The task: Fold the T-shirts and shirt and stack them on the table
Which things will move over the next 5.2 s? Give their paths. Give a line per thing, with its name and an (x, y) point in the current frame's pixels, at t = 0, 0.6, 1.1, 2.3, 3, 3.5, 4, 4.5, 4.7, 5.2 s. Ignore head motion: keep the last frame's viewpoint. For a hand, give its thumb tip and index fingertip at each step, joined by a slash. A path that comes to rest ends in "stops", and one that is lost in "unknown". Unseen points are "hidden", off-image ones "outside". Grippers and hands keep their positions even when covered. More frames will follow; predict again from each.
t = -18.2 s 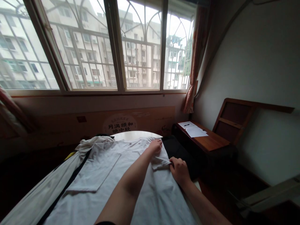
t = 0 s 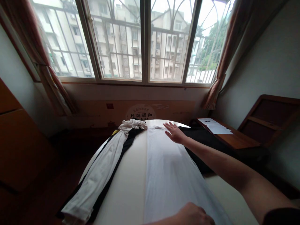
white T-shirt: (169, 167) (186, 208) (186, 208) outside outside outside outside (181, 194) (175, 186) (173, 185)
right hand: (165, 132)/(164, 124) outside outside unknown

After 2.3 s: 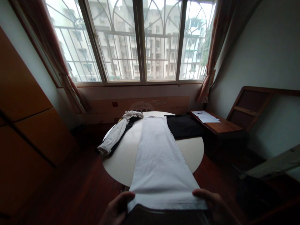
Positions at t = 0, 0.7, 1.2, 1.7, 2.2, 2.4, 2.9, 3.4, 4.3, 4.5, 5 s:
white T-shirt: (159, 159) (160, 159) (158, 154) (157, 149) (156, 143) (155, 144) (156, 146) (156, 144) (156, 141) stops
left hand: (133, 208)/(134, 197) (123, 203)/(127, 195) unknown
right hand: (197, 207)/(192, 198) (204, 196)/(197, 186) unknown

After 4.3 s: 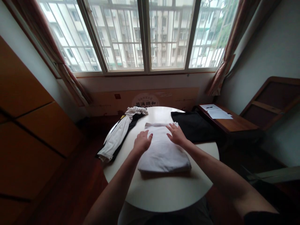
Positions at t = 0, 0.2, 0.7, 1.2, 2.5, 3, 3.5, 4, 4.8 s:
left hand: (151, 135)/(148, 131) (142, 154)/(140, 147) (140, 163)/(138, 155) (141, 166)/(144, 157) (158, 158)/(156, 147) (147, 162)/(146, 151) (155, 131)/(153, 125) (151, 135)/(151, 127) (139, 170)/(146, 168)
right hand: (168, 134)/(167, 126) (184, 146)/(183, 139) (187, 164)/(186, 154) (187, 165)/(184, 156) (169, 158)/(166, 146) (175, 165)/(175, 153) (161, 129)/(163, 125) (164, 133)/(164, 126) (154, 182)/(148, 160)

